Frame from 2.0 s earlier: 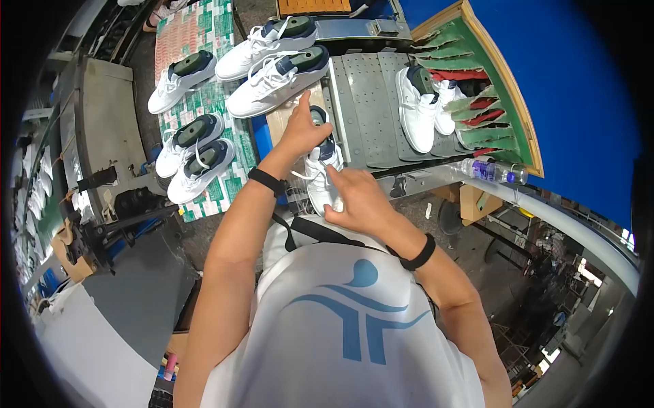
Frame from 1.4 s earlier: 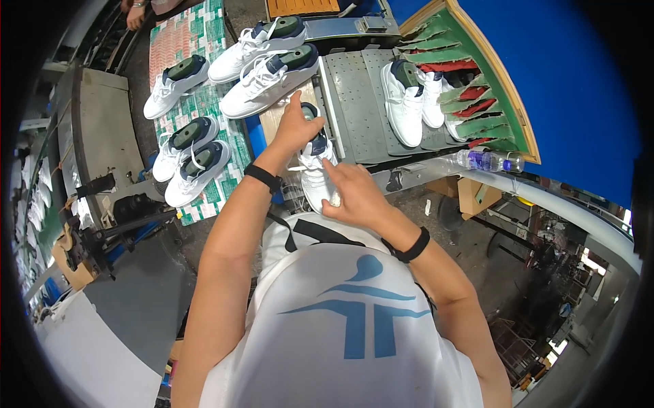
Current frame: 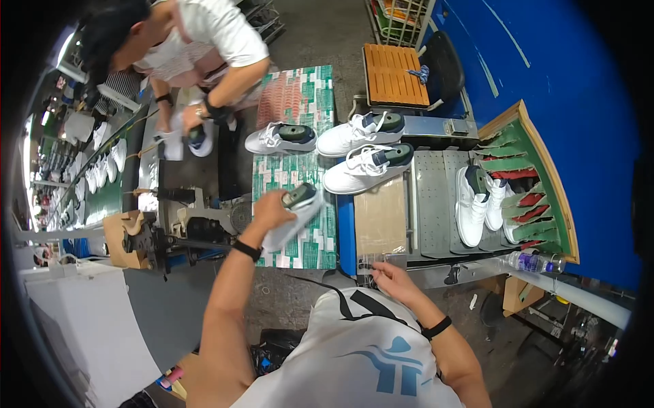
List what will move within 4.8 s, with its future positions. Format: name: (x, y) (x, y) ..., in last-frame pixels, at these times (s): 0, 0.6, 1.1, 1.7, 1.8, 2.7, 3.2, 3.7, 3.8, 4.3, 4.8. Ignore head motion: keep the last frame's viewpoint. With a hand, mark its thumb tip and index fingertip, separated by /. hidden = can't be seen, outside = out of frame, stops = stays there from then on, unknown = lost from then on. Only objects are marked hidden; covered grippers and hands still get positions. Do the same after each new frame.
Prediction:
white sneaker with navy collar: (294, 216) (278, 165) stops
white sneaker with navy collar: (470, 205) (470, 205) (455, 215) (389, 234) (386, 233) (389, 233) (390, 237) (388, 240) (387, 239) (387, 234) (382, 236)
small tool with whitish wrapped handle: hidden hidden (434, 306) hidden hidden hidden (355, 294) (414, 301) (410, 284) hidden hidden
left hand: (294, 217)/(288, 197) (455, 231)/(439, 207) (454, 208)/(452, 205) (389, 243)/(372, 233) (384, 240)/(373, 240) (394, 222)/(386, 187) (391, 221)/(386, 185) (392, 226)/(384, 186) (394, 225)/(384, 186) (394, 222)/(385, 184) (374, 225)/(362, 195)
right hand: (375, 275)/(373, 268) (419, 291)/(417, 279) (435, 296)/(430, 286) (399, 262)/(402, 249) (398, 263)/(398, 251) (382, 276)/(393, 243) (348, 306)/(344, 281) (406, 304)/(418, 271) (401, 289)/(413, 257) (385, 277)/(397, 246) (403, 253)/(413, 240)

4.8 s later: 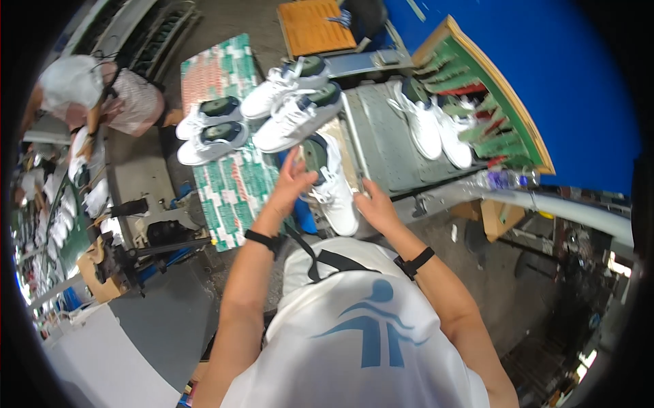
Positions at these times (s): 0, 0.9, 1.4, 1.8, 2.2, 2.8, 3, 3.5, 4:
white sneaker with navy collar: (330, 184) (221, 174) stops
white sneaker with navy collar: (419, 118) (419, 118) (417, 125) (338, 181) (340, 191) (331, 187) (327, 180) (327, 177) (330, 184)
small tool with whitish wrapped handle: hidden (379, 239) (385, 228) (390, 219) (379, 222) (356, 228) (349, 224) (333, 213) (353, 205)
left hand: (317, 174)/(299, 150) (314, 179)/(304, 152) (421, 127)/(401, 116) (357, 186)/(312, 152) (346, 190)/(322, 158) (299, 159)/(282, 145) (328, 173)/(302, 135) (329, 177)/(307, 137) (335, 178)/(304, 137)
right hand: (356, 195)/(365, 181) (371, 225)/(362, 227) (412, 225)/(404, 225) (385, 202)/(376, 202) (380, 212)/(377, 201) (348, 231)/(346, 194) (340, 223)/(334, 184) (325, 223)/(325, 188) (347, 210)/(344, 171)

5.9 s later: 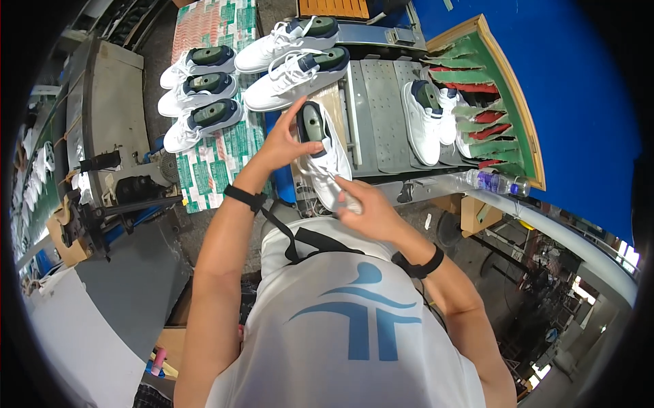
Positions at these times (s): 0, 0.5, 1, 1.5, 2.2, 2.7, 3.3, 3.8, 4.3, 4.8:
white sneaker with navy collar: (324, 155) (285, 165) (206, 157) stops
white sneaker with navy collar: (422, 121) (422, 121) (422, 121) (412, 124) (327, 153) (328, 147) (328, 151) (329, 153) (329, 154) (335, 154)
small tool with whitish wrapped handle: (349, 203) (340, 196) (376, 214) (409, 229) (357, 182) (352, 188) (345, 197) (357, 181) (363, 197) (362, 197)
left hand: (322, 148)/(305, 99) (281, 173)/(265, 154) (361, 156)/(352, 126) (420, 124)/(406, 107) (326, 150)/(301, 123) (296, 112)/(290, 115) (336, 139)/(319, 95) (340, 136)/(319, 94) (336, 135)/(317, 93) (347, 138)/(331, 105)
right hand: (335, 211)/(335, 176) (335, 182)/(326, 172) (379, 196)/(361, 194) (417, 215)/(401, 209) (356, 187)/(348, 178) (330, 193)/(332, 153) (337, 204)/(337, 168) (348, 185)/(353, 146) (358, 200)/(364, 161) (354, 200)/(361, 162)

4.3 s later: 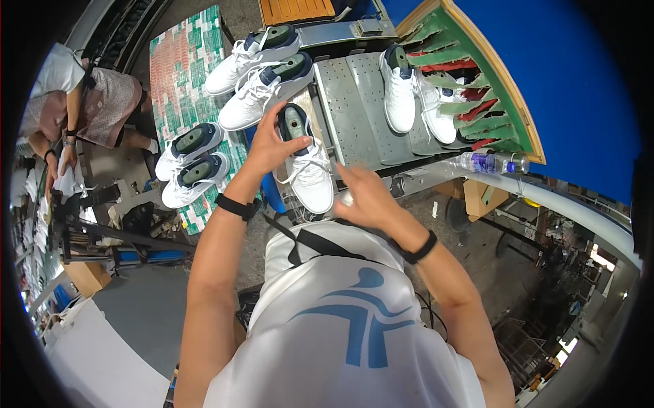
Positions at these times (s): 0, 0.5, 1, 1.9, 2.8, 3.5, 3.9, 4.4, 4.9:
white sneaker with navy collar: (306, 160) (312, 159) (312, 161) (314, 159) (310, 159) (164, 108) (174, 99) stops
white sneaker with navy collar: (398, 90) (398, 90) (398, 90) (398, 90) (398, 90) (398, 90) (398, 90) (392, 95) (315, 156)
small tool with whitish wrapped handle: (345, 198) (343, 198) (344, 197) (332, 220) (345, 190) (330, 213) (336, 209) (343, 202) (351, 196)
left hand: (309, 140)/(285, 102) (320, 141)/(301, 110) (325, 142)/(304, 140) (332, 142)/(305, 140) (318, 159)/(296, 144) (171, 112)/(156, 93) (366, 140)/(356, 119) (386, 93)/(381, 86) (310, 158)/(289, 142)
right hand: (340, 202)/(341, 162) (335, 203)/(337, 164) (335, 201)/(343, 161) (323, 226)/(321, 186) (340, 169)/(333, 162) (325, 216)/(320, 197) (324, 220)/(320, 208) (374, 221)/(369, 210) (342, 201)/(344, 179)

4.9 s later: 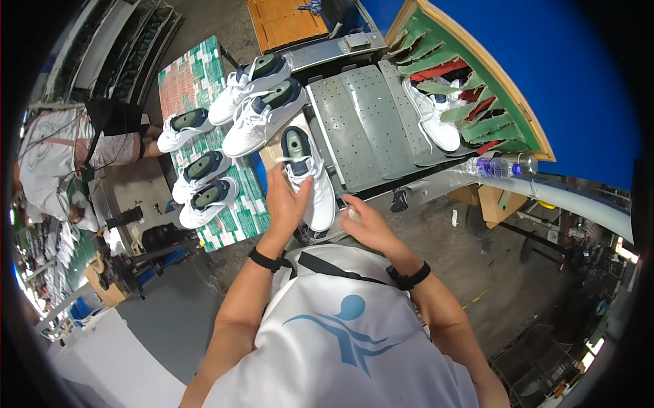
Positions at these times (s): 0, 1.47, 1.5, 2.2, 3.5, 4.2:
white sneaker with navy collar: (309, 178) (308, 178) (308, 179) (309, 182) (313, 182) (188, 155)
small tool with whitish wrapped handle: (353, 214) (311, 208) (312, 203) (340, 226) hidden (361, 214)
left hand: (309, 179)/(289, 166) (304, 165)/(285, 132) (306, 164)/(286, 130) (305, 168)/(280, 136) (327, 171)/(282, 150) (194, 151)/(193, 132)
right hand: (343, 219)/(346, 197) (301, 217)/(305, 193) (299, 215)/(307, 197) (334, 230)/(331, 191) (340, 201)/(346, 183) (353, 212)/(356, 203)

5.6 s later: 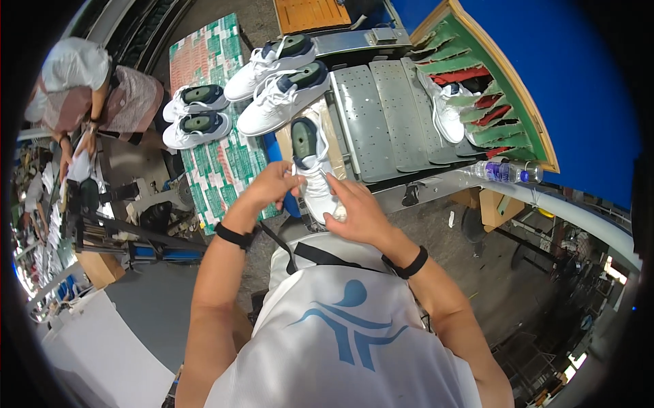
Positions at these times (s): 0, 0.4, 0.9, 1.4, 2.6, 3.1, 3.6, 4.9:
white sneaker with navy collar: (315, 171) (317, 166) (319, 170) (318, 170) (312, 173) (203, 159) stops
white sneaker with navy collar: (447, 112) (447, 112) (447, 112) (447, 112) (447, 112) (447, 112) (438, 95) (292, 161)
small tool with whitish wrapped handle: (339, 211) (338, 215) (337, 219) (345, 214) (345, 206) (356, 222) (413, 230) (323, 202)
left hand: (306, 180)/(300, 179) (322, 156)/(308, 111) (321, 156)/(309, 112) (322, 154)/(306, 111) (323, 168)/(297, 154) (207, 164)/(200, 145) (430, 115)/(400, 95) (319, 150)/(305, 112)
right hand: (329, 215)/(329, 175) (321, 209)/(319, 171) (329, 230)/(321, 197) (339, 216)/(341, 176) (334, 181)/(330, 179) (343, 207)/(338, 202) (414, 218)/(412, 208) (315, 204)/(316, 167)

